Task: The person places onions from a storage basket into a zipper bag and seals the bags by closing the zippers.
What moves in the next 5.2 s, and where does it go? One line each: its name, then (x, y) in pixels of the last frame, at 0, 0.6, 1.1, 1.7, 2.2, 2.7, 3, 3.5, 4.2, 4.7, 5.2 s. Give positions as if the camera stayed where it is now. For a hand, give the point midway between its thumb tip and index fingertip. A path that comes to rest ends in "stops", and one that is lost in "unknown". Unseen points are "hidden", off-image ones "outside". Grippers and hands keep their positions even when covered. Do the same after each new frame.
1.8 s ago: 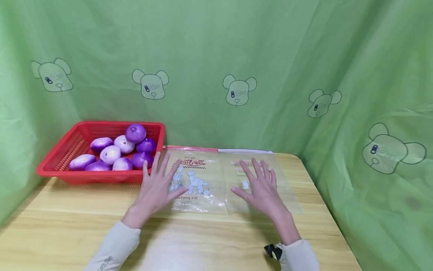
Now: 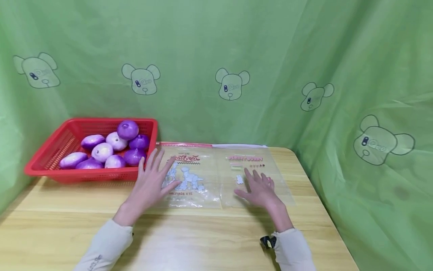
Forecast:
clear bag with white zipper: (252, 175) (252, 175) (253, 175) (256, 174) (253, 169) (236, 173) (233, 176) (231, 175) (226, 172) (221, 160) (212, 159)
left hand: (189, 168) (189, 171) (202, 179) (218, 170) (223, 172) (222, 169) (223, 174) (225, 176) (229, 160) (241, 170) (200, 143)
right hand: (251, 177) (251, 184) (250, 183) (258, 176) (257, 172) (244, 179) (243, 182) (244, 184) (249, 168) (237, 156) (235, 172)

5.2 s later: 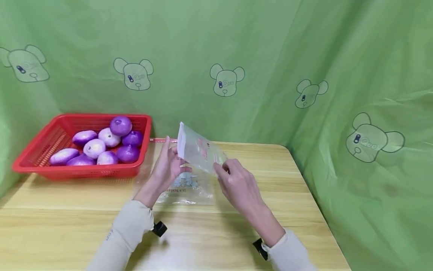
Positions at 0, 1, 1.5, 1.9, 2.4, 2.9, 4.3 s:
clear bag with white zipper: (204, 157) (217, 168) (218, 171) (215, 173) (217, 170) stops
left hand: (193, 140) (211, 161) (213, 160) (217, 163) (211, 165) (203, 161) (202, 168)
right hand: (228, 169) (215, 165) (206, 165) (214, 161) (221, 167) (242, 161) (247, 155)

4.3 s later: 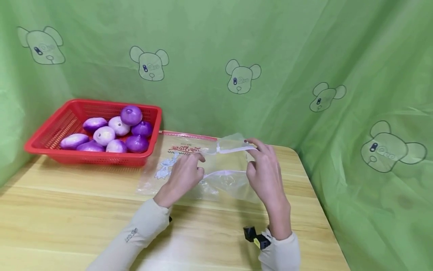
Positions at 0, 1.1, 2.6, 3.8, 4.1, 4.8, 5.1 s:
clear bag with white zipper: (229, 167) (226, 170) (231, 159) stops
pale purple onion: (116, 148) (116, 148) hidden (122, 148) (124, 150) (126, 146) (125, 142)
left hand: (212, 164) (211, 165) (147, 137) (133, 147) (138, 147) (139, 140) (140, 137)
right hand: (260, 154) (244, 161) (239, 151) (241, 149) stops

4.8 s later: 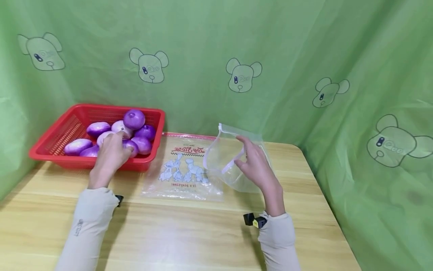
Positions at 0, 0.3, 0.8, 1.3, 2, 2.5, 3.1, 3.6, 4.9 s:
clear bag with white zipper: (237, 159) (237, 158) (236, 158) (229, 157) (220, 157) (220, 157) (223, 158) stops
pale purple onion: (128, 149) (127, 145) (131, 140) (154, 139) (189, 152) (210, 164) (226, 157) stops
left hand: (141, 142) (142, 140) (146, 135) (166, 133) (201, 147) (205, 150) (200, 148) (185, 140) (152, 147)
right hand: (247, 148) (247, 148) (245, 148) (240, 149) (231, 149) (231, 148) (236, 147) stops

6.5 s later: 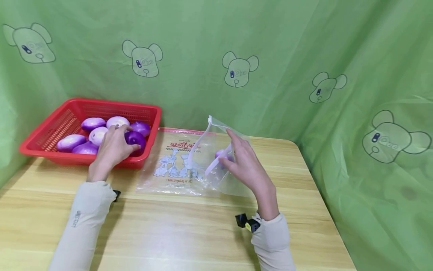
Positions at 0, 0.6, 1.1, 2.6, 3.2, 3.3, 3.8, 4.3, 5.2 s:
clear bag with white zipper: (221, 157) (220, 158) (219, 158) (212, 153) (213, 157) (211, 158) (210, 157) (212, 155) (219, 153)
pale purple onion: (224, 157) (223, 157) (222, 157) (217, 146) (224, 153) (222, 156) (221, 155) hidden hidden
dark purple onion: (134, 141) (138, 132) (162, 136) (211, 160) (215, 166) (212, 169) (211, 169) (217, 166) (223, 164)
left hand: (148, 138) (151, 130) (177, 134) (207, 156) (203, 156) (202, 157) (201, 155) (190, 145) (150, 133)

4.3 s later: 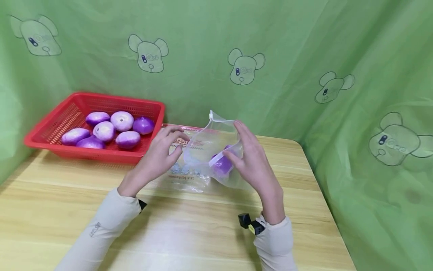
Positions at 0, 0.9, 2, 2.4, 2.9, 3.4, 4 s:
clear bag with white zipper: (216, 153) (223, 151) stops
round purple onion: (128, 139) (128, 139) (133, 139) (136, 136) (136, 131) (145, 128) (157, 131)
left hand: (195, 142) (154, 129) (149, 138) (150, 132) (145, 127) (152, 125) (168, 128)

